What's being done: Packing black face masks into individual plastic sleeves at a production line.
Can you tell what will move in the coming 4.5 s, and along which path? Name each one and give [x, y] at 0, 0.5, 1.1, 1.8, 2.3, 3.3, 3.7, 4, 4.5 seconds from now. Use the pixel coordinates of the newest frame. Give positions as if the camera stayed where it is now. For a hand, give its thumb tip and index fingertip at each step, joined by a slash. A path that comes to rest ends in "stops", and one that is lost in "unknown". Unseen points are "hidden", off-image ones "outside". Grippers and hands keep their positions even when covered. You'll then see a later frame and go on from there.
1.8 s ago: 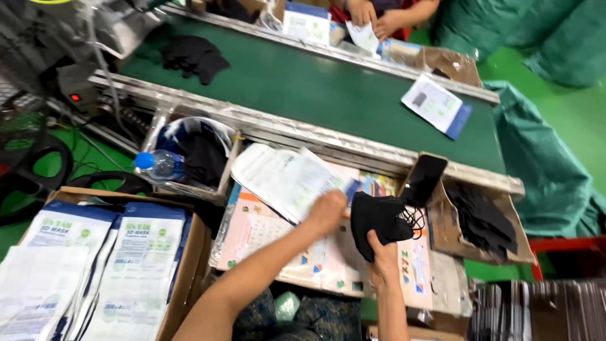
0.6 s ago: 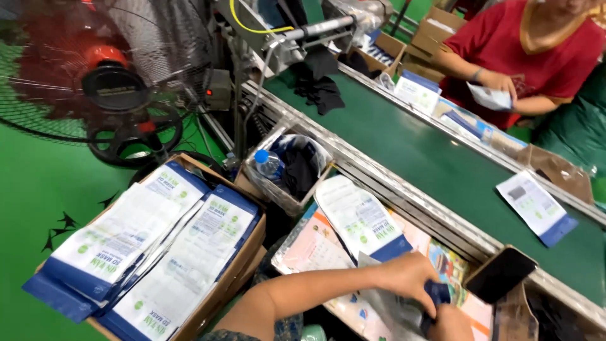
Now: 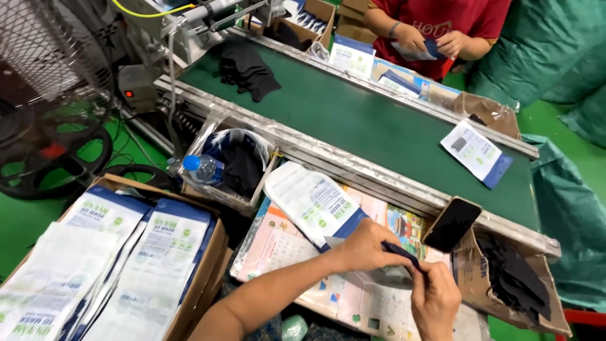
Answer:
white and blue plastic sleeve: [381, 267] [377, 214] [456, 163] stops
stack of black masks: [248, 72] [248, 72] [300, 86] [435, 251] [414, 240] [394, 298] [423, 271] [411, 269] [398, 261]
left hand: [405, 263]/[402, 253] [395, 178]/[401, 170] [307, 104]/[306, 86] [337, 190]/[354, 189] [397, 269]/[388, 239] [371, 295]/[393, 298] [351, 234]/[350, 228] [352, 235]/[350, 233] [358, 244]/[357, 245]
right hand: [414, 268]/[418, 266] [405, 201]/[410, 201] [455, 199]/[464, 190] [454, 267]/[443, 244] [411, 259]/[426, 252] [380, 281]/[403, 246] [400, 277]/[410, 269] [390, 277]/[398, 269] [379, 267]/[383, 258]

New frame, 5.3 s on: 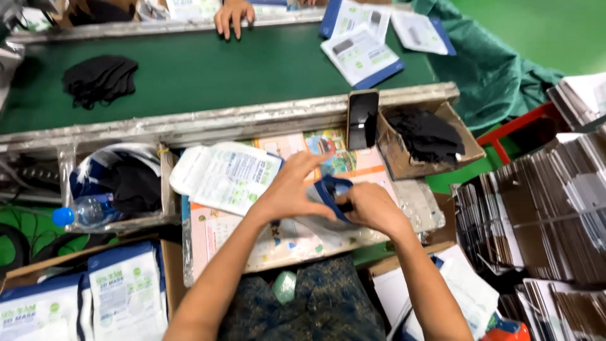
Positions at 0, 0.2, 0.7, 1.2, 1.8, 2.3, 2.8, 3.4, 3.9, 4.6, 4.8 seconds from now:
white and blue plastic sleeve: [317, 207] [318, 203] [339, 197] [346, 192] [331, 68] stops
stack of black masks: [425, 135] [425, 135] [425, 135] [425, 135] [406, 140] [421, 128] [468, 108] [319, 185] [315, 190] [332, 209] [342, 203]
left hand: [334, 206]/[328, 154] [328, 197]/[330, 180] [353, 188]/[349, 183] [363, 177]/[361, 175] [362, 99]/[361, 56] [322, 150]/[318, 118] [306, 172]/[298, 143] [259, 195]/[309, 182] [304, 203]/[301, 188] [322, 246]/[303, 186] [347, 232]/[323, 181]
right hand: [345, 214]/[338, 204] [348, 205]/[341, 190] [362, 189]/[367, 185] [372, 183]/[379, 181] [424, 124]/[444, 133] [434, 119]/[442, 116] [490, 121]/[495, 102] [342, 199]/[335, 196] [336, 232]/[334, 211] [344, 225]/[350, 202] [336, 221]/[342, 199]

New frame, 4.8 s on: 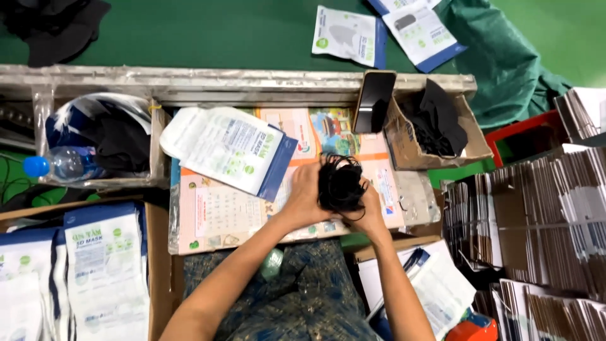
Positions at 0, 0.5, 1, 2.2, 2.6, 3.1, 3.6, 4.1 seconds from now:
stack of black masks: [341, 185] [346, 202] [341, 196] [362, 212] [334, 197] [333, 193] [332, 179] [313, 170]
white and blue plastic sleeve: [237, 152] [237, 152] [237, 152] [237, 152] [237, 152] [237, 152] [237, 156] [255, 156]
left hand: [344, 216]/[325, 160] [337, 204]/[343, 171] [338, 214]/[346, 167] [343, 211]/[358, 204] [329, 206]/[334, 192] [313, 179]/[316, 171] [279, 168]/[277, 171] [296, 172]/[294, 128]
right hand: [333, 203]/[342, 181] [340, 197]/[347, 171] [324, 213]/[336, 168] [438, 158]/[434, 143] [353, 222]/[369, 160] [326, 201]/[333, 195] [323, 194]/[329, 173] [317, 176]/[320, 144]

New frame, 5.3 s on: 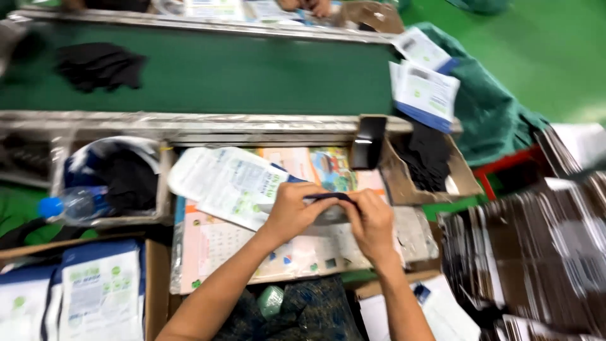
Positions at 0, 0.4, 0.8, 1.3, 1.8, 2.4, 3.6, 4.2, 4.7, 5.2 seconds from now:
white and blue plastic sleeve: [322, 208] [321, 147] [347, 72] stops
stack of black masks: [99, 66] [99, 66] [151, 55] [291, 149] [369, 190] [333, 228] [344, 228] [304, 235] [352, 236] hidden
white and blue plastic sleeve: [244, 188] [244, 188] [244, 188] [244, 188] [244, 188] [244, 188] [247, 198] [256, 210] [322, 244] [320, 235]
left hand: [330, 199]/[330, 193] [264, 116]/[251, 90] [177, 82]/[158, 57] [282, 166]/[288, 157] [281, 208]/[281, 196] [325, 236]/[323, 215] [294, 218]/[290, 208] [295, 214]/[289, 177] [338, 251]/[307, 188] [326, 240]/[317, 218]
right hand: [343, 202]/[347, 199] [362, 144]/[360, 148] [353, 143]/[364, 122] [328, 143]/[328, 121] [375, 186]/[385, 171] [344, 237]/[374, 195] [333, 230]/[340, 217] [309, 225]/[314, 208] [360, 231]/[359, 218] [343, 222]/[341, 215]

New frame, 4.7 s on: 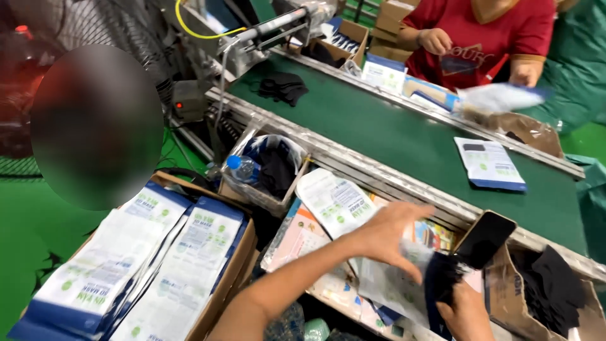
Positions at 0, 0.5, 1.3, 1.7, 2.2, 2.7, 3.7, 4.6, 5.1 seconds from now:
white and blue plastic sleeve: [405, 282] [398, 281] [443, 261] [605, 187] outside stops
stack of black masks: [551, 289] [551, 289] [551, 289] [551, 289] [527, 273] [517, 278] [576, 274] [404, 246] [397, 257]
white and blue plastic sleeve: [343, 208] [343, 208] [343, 208] [362, 208] [362, 219] [366, 206] stops
left hand: [432, 280]/[434, 209] [413, 278]/[410, 258] [424, 248]/[423, 251] [409, 233]/[419, 220] [388, 281]/[396, 258] [385, 260]/[395, 238] [384, 254]/[395, 236] [412, 252]/[408, 232] [404, 261]/[403, 247]
right hand: [441, 302]/[444, 288] [424, 286]/[424, 279] [446, 280]/[456, 272] outside/[591, 233] [547, 261]/[559, 263] [526, 274]/[538, 264] [605, 275]/[599, 270] [552, 270]/[564, 252] [556, 276]/[563, 278]

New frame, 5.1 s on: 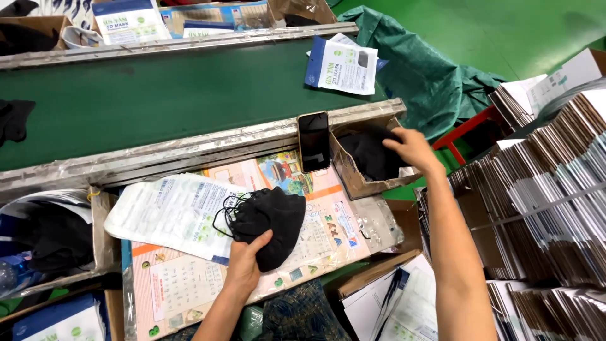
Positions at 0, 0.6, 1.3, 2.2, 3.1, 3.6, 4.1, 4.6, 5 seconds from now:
stack of black masks: [269, 224] [288, 225] [303, 239] [251, 236] [250, 252] [255, 252] [262, 247] [263, 248] [267, 246]
left hand: [269, 233]/[264, 216] [265, 236]/[278, 228] [311, 257]/[288, 214] [231, 220]/[252, 210] [248, 233]/[260, 223] [250, 233]/[270, 224] [248, 230]/[269, 221] [247, 230]/[269, 221] [253, 236]/[264, 228]
right hand: [385, 143]/[390, 141] [303, 254]/[295, 233] [304, 256]/[312, 224] [335, 232]/[349, 198] [266, 276]/[279, 230] [279, 258]/[291, 227] [268, 268]/[273, 235] [281, 256]/[283, 233] [282, 269]/[319, 207]

